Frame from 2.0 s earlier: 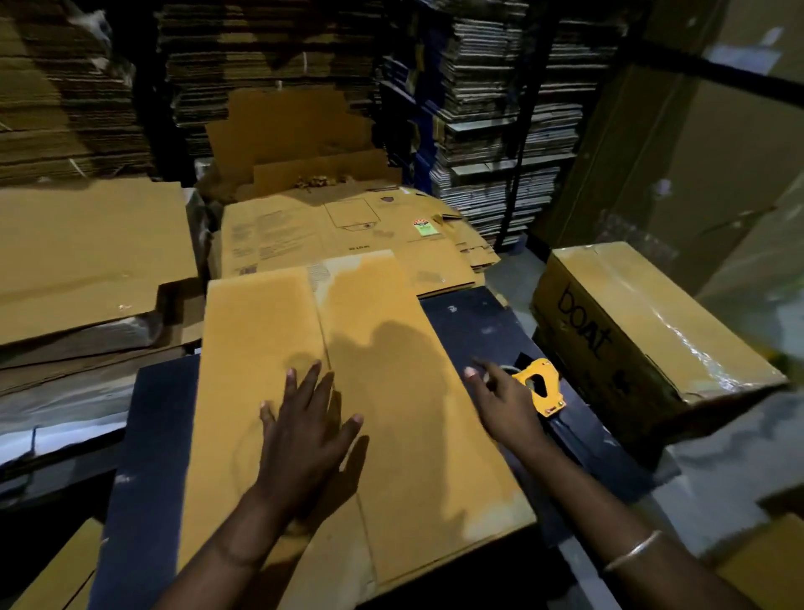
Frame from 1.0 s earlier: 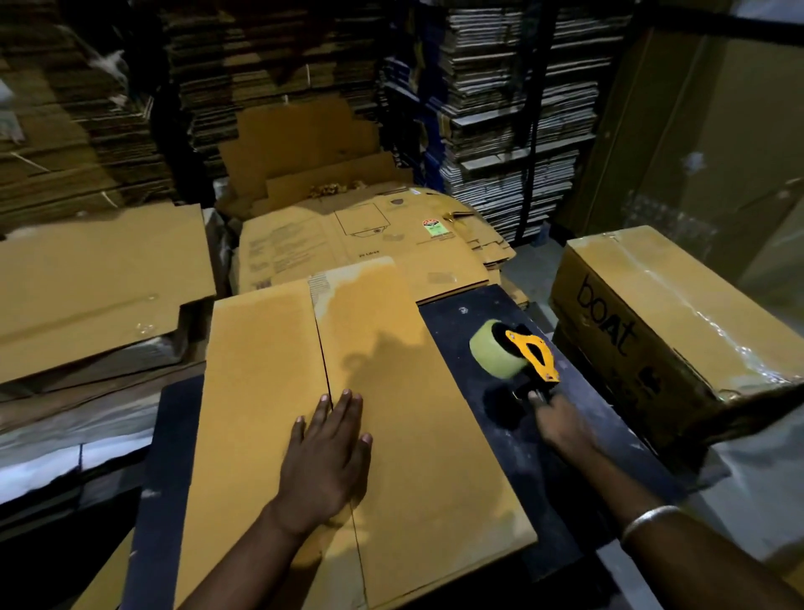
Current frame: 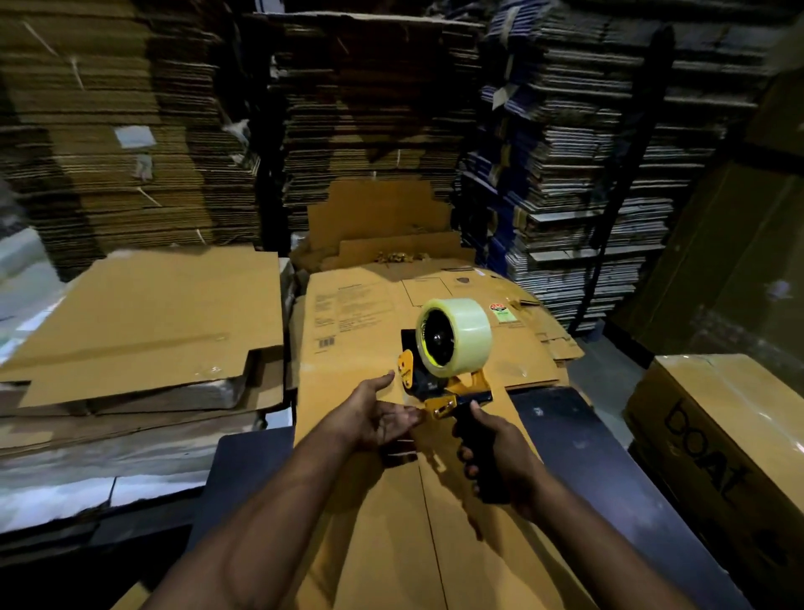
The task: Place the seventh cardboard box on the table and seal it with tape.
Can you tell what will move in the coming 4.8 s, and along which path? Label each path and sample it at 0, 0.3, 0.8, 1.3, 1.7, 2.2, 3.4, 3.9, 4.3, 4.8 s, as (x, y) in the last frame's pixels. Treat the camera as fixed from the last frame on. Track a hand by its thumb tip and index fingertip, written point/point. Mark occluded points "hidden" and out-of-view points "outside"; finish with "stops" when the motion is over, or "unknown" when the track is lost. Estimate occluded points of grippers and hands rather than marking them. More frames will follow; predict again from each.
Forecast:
yellow and black tape dispenser: (452, 375) (443, 372) (439, 378) (429, 377) (421, 371) (415, 371) (427, 442) (434, 459) (437, 517) (432, 544)
left hand: (397, 375)/(417, 416) (399, 398)/(403, 407) (394, 399)/(393, 400) (400, 339)/(400, 340) (395, 343)/(397, 346) (391, 336)/(389, 345) (408, 394)/(414, 370) (408, 429)/(421, 399) (419, 433)/(425, 393) (420, 487)/(440, 457)
right hand: (473, 405)/(453, 441) (463, 405)/(450, 441) (458, 414)/(447, 446) (437, 418)/(427, 455) (430, 412)/(416, 441) (428, 408)/(417, 444) (446, 484)/(435, 528) (453, 500)/(439, 543) (466, 561)/outside (465, 574)/outside

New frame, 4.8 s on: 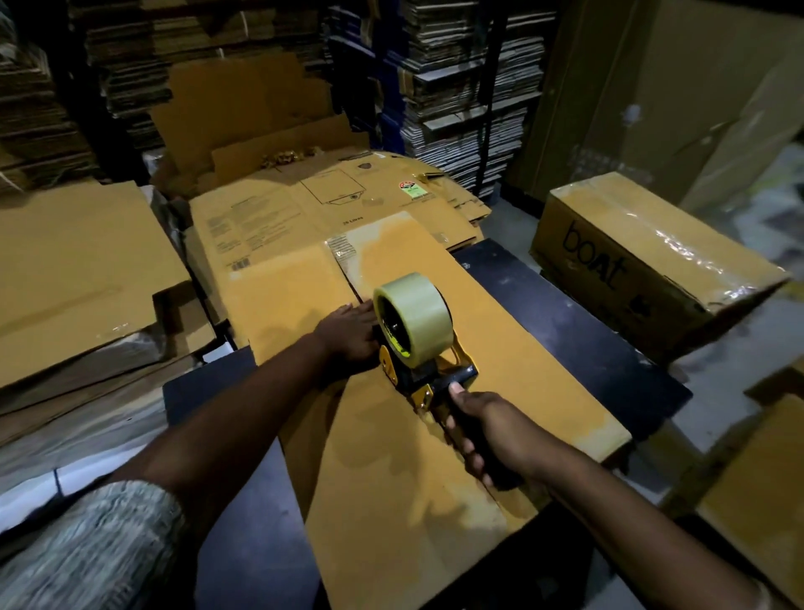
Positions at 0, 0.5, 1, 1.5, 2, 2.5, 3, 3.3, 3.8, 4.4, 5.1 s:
brown cardboard box with black label: (400, 377) (390, 389) (380, 360) (362, 326) stops
yellow and black tape dispenser: (421, 358) (450, 413) (435, 372) (404, 341) (450, 389) (487, 450) (484, 433) (477, 404) (509, 454) (511, 462) (498, 446)
left hand: (387, 345)/(396, 319) (399, 344)/(401, 303) (384, 316)/(383, 287) (363, 332)/(377, 310) (370, 325)/(379, 299) (368, 323)/(377, 298) (424, 360)/(437, 329) (420, 344)/(432, 311) (418, 341)/(432, 311) (449, 394)/(449, 388) (434, 404)/(472, 350)
right hand: (449, 381)/(452, 429) (492, 448)/(481, 478) (471, 400)/(456, 422) (441, 361)/(430, 400) (489, 426)/(488, 466) (541, 520)/(538, 535) (532, 487)/(532, 522) (515, 445)/(516, 487) (541, 511)/(530, 522) (571, 519)/(520, 501) (524, 503)/(510, 509)

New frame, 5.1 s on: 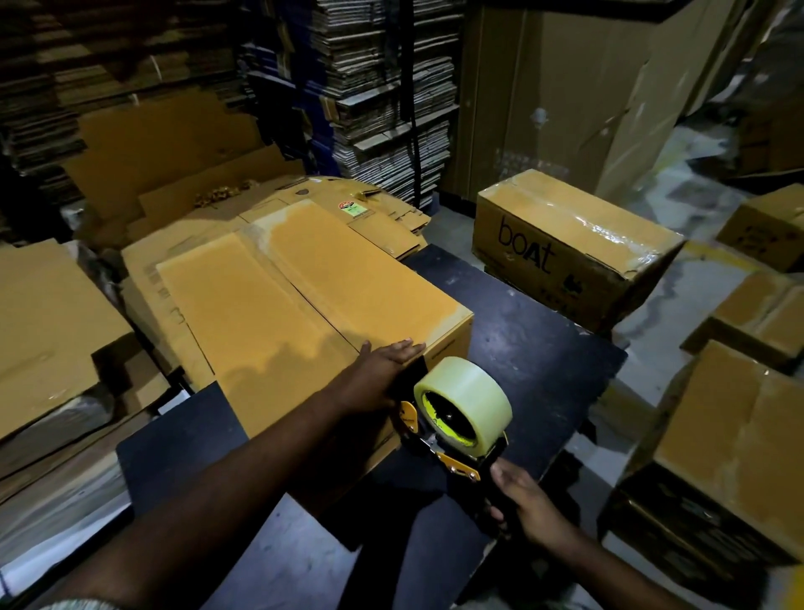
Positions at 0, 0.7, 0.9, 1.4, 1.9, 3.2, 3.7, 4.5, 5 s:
brown cardboard box with black label: (312, 330) (312, 330) (312, 330) (312, 330) (333, 315) (347, 329) (365, 311) (378, 306) (378, 306)
yellow and black tape dispenser: (459, 430) (506, 419) (516, 406) (535, 361) (491, 276) (393, 240) (395, 266) (294, 317) (279, 318)
left hand: (396, 405)/(423, 348) (410, 385)/(411, 388) (409, 389)/(410, 389) (404, 388)/(443, 361) (400, 372)/(383, 328) (398, 377)/(350, 441) (383, 375)/(310, 432) (219, 407)/(243, 409) (255, 380)/(266, 381)
right hand: (486, 476)/(480, 488) (518, 460)/(498, 491) (531, 451)/(505, 474) (547, 412)/(513, 430) (513, 315)/(475, 350) (414, 268)/(401, 310) (420, 294)/(424, 345) (339, 337)/(349, 371) (324, 336)/(335, 374)

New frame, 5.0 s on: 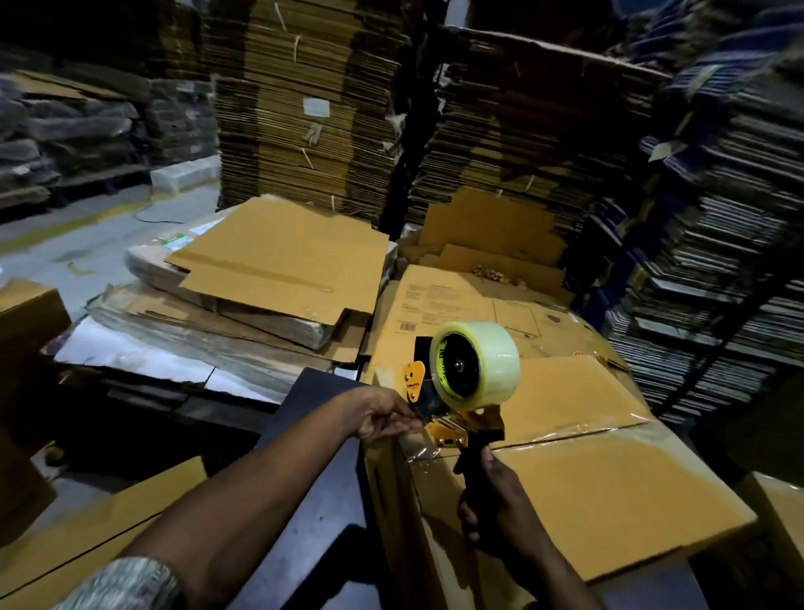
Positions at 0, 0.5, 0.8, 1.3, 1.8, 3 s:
brown cardboard box with black label: (540, 459) (540, 459) (540, 459) (540, 459) (540, 459) (517, 458)
yellow and black tape dispenser: (462, 400) (441, 434) (438, 431) (427, 415) (424, 417) (466, 546)
left hand: (406, 418)/(411, 427) (400, 384)/(400, 393) (388, 356)/(381, 368) (386, 355)/(378, 364) (384, 357)/(367, 372) (393, 360)/(379, 368)
right hand: (479, 445)/(457, 479) (463, 487)/(447, 517) (454, 480)/(436, 512) (444, 458)/(425, 492) (437, 452)/(427, 496) outside

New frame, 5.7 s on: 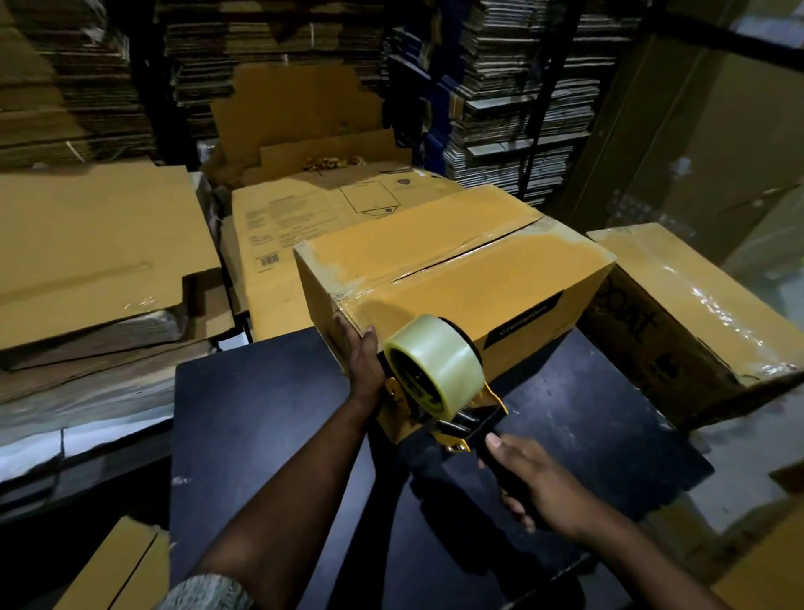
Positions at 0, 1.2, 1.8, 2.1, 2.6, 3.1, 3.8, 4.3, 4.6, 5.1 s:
brown cardboard box with black label: (446, 287) (452, 289) (452, 289) (452, 289) (452, 289) (451, 289) (451, 343) (436, 356) stops
yellow and black tape dispenser: (442, 395) (475, 457) (471, 444) (470, 441) (523, 438) (547, 385) (405, 323) (347, 330) stops
left hand: (372, 323)/(338, 310) (424, 388)/(438, 384) (433, 397)/(425, 395) (422, 393)/(425, 394) (428, 395)/(435, 390) (428, 385)/(439, 333) (334, 488)/(353, 437) (239, 477)/(220, 446) (227, 468)/(234, 437) (252, 411)/(234, 380)
right hand: (482, 433)/(487, 470) (518, 516)/(499, 517) (511, 485)/(492, 504) (511, 488)/(489, 503) (558, 493)/(529, 511) (571, 439)/(536, 463) (432, 378)/(405, 406) (369, 380)/(350, 414) (372, 380)/(349, 408) (376, 383)/(355, 428)

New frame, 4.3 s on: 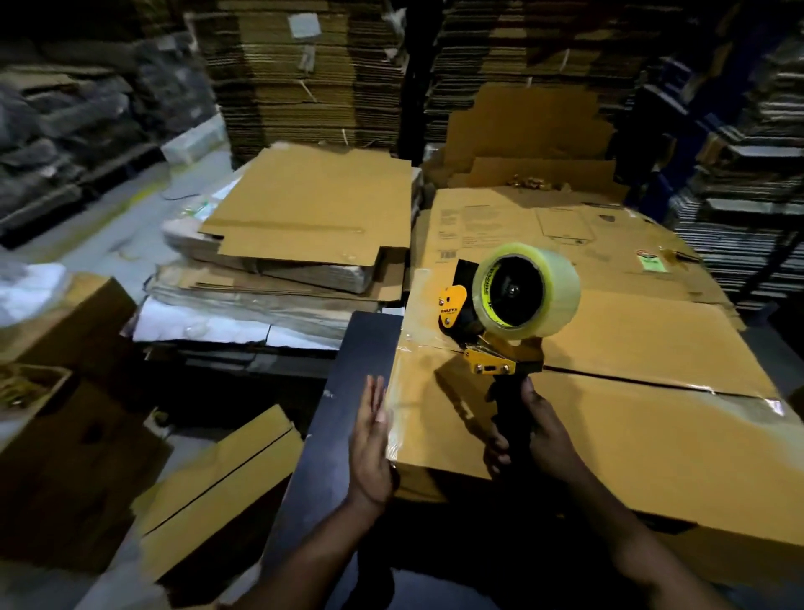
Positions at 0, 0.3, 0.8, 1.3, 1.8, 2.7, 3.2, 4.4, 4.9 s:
brown cardboard box with black label: (584, 402) (584, 402) (584, 402) (584, 402) (584, 402) (555, 399) (545, 429) (620, 424) (620, 424)
yellow and black tape dispenser: (513, 330) (510, 327) (514, 329) (518, 329) (519, 331) (514, 337) (639, 363) outside outside
left hand: (385, 405)/(378, 377) (376, 396)/(386, 377) (406, 364)/(402, 335) (415, 320)/(406, 337) (436, 279)/(421, 280) (433, 285)/(424, 283) (434, 302)/(435, 281) (759, 376)/(755, 397) (763, 401)/(781, 409)
right hand: (518, 379)/(484, 404) (521, 380)/(486, 398) (525, 384)/(486, 417) (524, 379)/(490, 425) (526, 378)/(487, 406) (512, 381)/(479, 418) (645, 414)/(606, 442) outside outside

